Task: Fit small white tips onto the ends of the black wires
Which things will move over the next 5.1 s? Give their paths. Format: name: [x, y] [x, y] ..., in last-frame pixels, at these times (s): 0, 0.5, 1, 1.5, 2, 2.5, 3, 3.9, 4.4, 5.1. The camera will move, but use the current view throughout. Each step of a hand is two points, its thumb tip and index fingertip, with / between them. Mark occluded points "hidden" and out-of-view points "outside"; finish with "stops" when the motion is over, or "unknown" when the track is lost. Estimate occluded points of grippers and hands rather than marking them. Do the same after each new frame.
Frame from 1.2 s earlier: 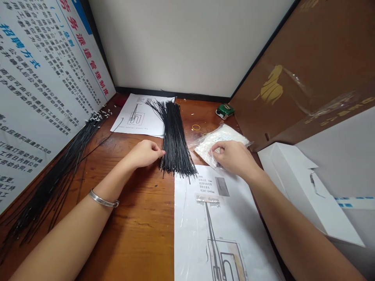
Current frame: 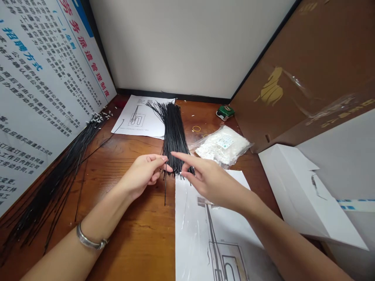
thin black wire: [165, 162] [170, 168] [170, 167] [163, 179] [144, 202] [143, 222] [146, 222] [156, 221] stops
small white tip: [181, 173] [176, 185] [170, 198] [162, 215] [176, 187] [186, 166] [182, 168] [176, 179] [180, 178] [179, 167]
left hand: [169, 158]/[169, 167] [171, 165]/[170, 173] [170, 163]/[171, 172] [164, 131]/[166, 130] [164, 144]/[167, 141] [179, 172]/[182, 173] [183, 177]/[184, 181] [178, 170]/[181, 167] [178, 169]/[181, 169] [182, 171]/[181, 173]
right hand: [188, 173]/[172, 155] [176, 190]/[166, 197] [173, 188]/[161, 192] [169, 214]/[157, 220] outside [187, 167]/[183, 164] [184, 168]/[181, 169] [176, 181]/[177, 183] [180, 181]/[175, 177] [181, 166]/[175, 167]

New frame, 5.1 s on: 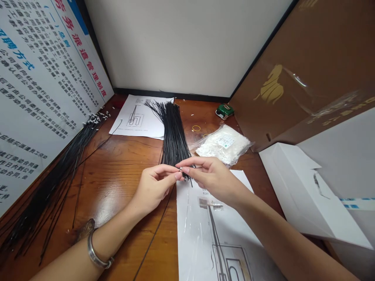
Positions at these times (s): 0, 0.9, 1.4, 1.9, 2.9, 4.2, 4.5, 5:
thin black wire: [158, 226] [158, 225] [155, 225] [159, 226] [153, 226] [146, 228] [152, 227] [149, 227]
small white tip: [180, 169] [179, 169] [180, 171] [179, 168] [180, 170] [181, 179] [183, 173] [181, 174]
left hand: [184, 173]/[182, 175] [181, 173]/[180, 174] [179, 173]/[180, 174] [180, 174]/[179, 174] [181, 173]/[179, 177] [182, 182]/[182, 185] [182, 176]/[182, 181] [180, 175]/[181, 181]
right hand: [182, 168]/[176, 169] [181, 169]/[181, 169] [183, 171]/[180, 173] [183, 168]/[180, 170] [181, 169]/[183, 173] [184, 179]/[186, 185] [185, 173]/[187, 178] [184, 174]/[184, 180]

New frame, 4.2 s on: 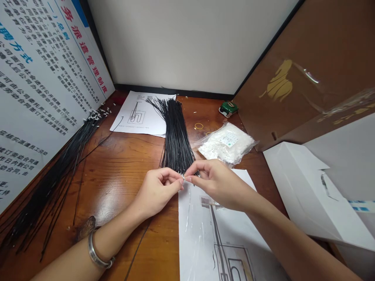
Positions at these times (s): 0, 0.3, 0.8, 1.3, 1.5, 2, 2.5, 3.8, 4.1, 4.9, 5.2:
thin black wire: [147, 227] [153, 226] [151, 226] [151, 226] [152, 226] [159, 227] [154, 227] hidden hidden hidden hidden
small white tip: [183, 177] [186, 171] [183, 173] [182, 175] [183, 172] [182, 169] [182, 172] hidden hidden hidden hidden
thin black wire: hidden hidden hidden hidden hidden hidden hidden hidden [163, 146] [170, 172] [170, 175]
small white tip: hidden hidden hidden hidden hidden hidden hidden hidden hidden [193, 158] [187, 168]
left hand: [185, 181]/[185, 184] [184, 175]/[184, 179] [183, 174]/[183, 179] [182, 176]/[182, 182] [182, 174]/[183, 180] [181, 172]/[183, 177] [182, 174]/[183, 179] [164, 154]/[161, 159] [160, 152]/[159, 159] [180, 200]/[169, 186] [179, 199]/[168, 183]
right hand: [187, 178]/[189, 183] [188, 171]/[189, 176] [187, 173]/[187, 179] [184, 174]/[185, 178] [186, 172]/[186, 177] [186, 171]/[185, 174] [186, 173]/[185, 177] [226, 153]/[222, 155] [230, 150]/[225, 153] [194, 159]/[191, 161] [188, 169]/[187, 172]

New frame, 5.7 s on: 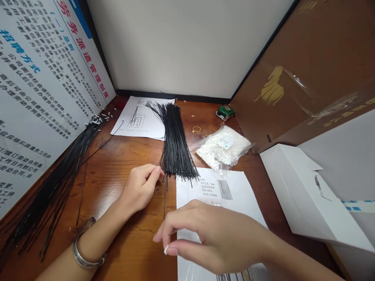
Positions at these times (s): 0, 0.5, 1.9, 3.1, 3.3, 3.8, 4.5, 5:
thin black wire: [165, 199] [156, 209] [150, 228] [150, 228] [147, 226] [142, 227] [142, 227] [147, 227]
small white tip: [166, 250] hidden [173, 179] [175, 176] [174, 176] [174, 175] stops
left hand: [161, 166]/[164, 179] [165, 170]/[162, 172] [173, 174]/[172, 176] [177, 179]/[177, 185] [177, 179]/[177, 186] [173, 177]/[172, 184] stops
right hand: [173, 247]/[167, 254] outside [177, 180]/[175, 187] [176, 175]/[175, 180] stops

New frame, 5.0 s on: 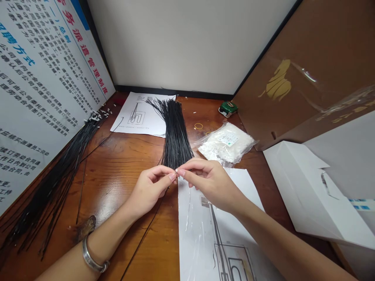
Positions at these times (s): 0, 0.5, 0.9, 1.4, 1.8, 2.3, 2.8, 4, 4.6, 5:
right hand: [179, 171]/[176, 177] [179, 171]/[179, 175] [180, 170]/[181, 174] [179, 172]/[185, 173] [180, 171]/[176, 174] [181, 169]/[178, 172] [180, 170]/[177, 174] [179, 171]/[176, 179] [179, 174]/[178, 181] [178, 175]/[178, 182]

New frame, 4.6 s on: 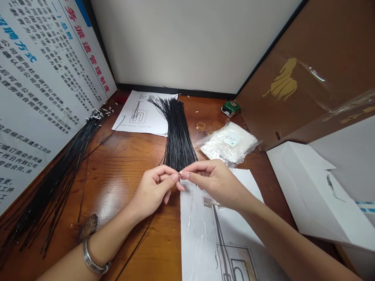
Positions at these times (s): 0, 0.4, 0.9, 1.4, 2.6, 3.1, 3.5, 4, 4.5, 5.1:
right hand: [182, 174]/[181, 181] [181, 175]/[181, 182] [183, 172]/[181, 168] [182, 173]/[181, 174] [182, 174]/[180, 176] [181, 174]/[178, 177] [180, 175]/[177, 177] [181, 175]/[178, 177] [181, 174]/[178, 175] [180, 172]/[180, 173]

